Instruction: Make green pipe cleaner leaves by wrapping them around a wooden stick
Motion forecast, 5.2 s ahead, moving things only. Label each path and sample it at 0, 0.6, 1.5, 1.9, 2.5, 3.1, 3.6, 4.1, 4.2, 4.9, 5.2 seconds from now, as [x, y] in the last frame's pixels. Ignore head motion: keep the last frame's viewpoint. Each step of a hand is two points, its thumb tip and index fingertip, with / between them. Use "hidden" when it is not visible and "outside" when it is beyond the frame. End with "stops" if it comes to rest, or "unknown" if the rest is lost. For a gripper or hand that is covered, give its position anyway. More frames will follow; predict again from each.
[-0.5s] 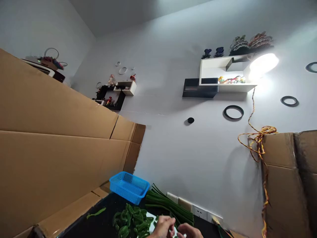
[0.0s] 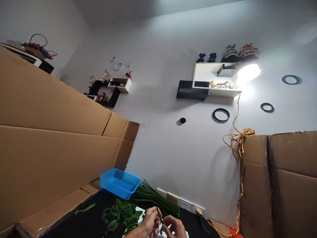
left hand: [160, 208]/[159, 215] [162, 211]/[161, 214] [161, 211]/[158, 210] [163, 215]/[162, 217] [162, 210]/[160, 217] [167, 217]/[163, 224] [165, 213]/[161, 222] [166, 219]/[161, 224] [166, 218]/[161, 224] [166, 214]/[163, 223] [165, 212]/[165, 224]

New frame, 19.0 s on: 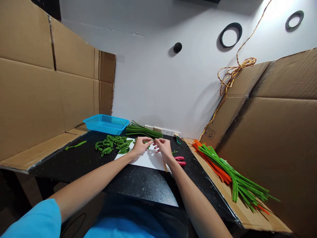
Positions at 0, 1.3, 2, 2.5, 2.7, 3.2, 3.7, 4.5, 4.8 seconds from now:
left hand: [154, 141]/[153, 142] [152, 139]/[150, 143] [153, 141]/[151, 143] [153, 141]/[151, 143] [152, 141]/[150, 144] [151, 142]/[150, 145] [149, 141]/[147, 142] stops

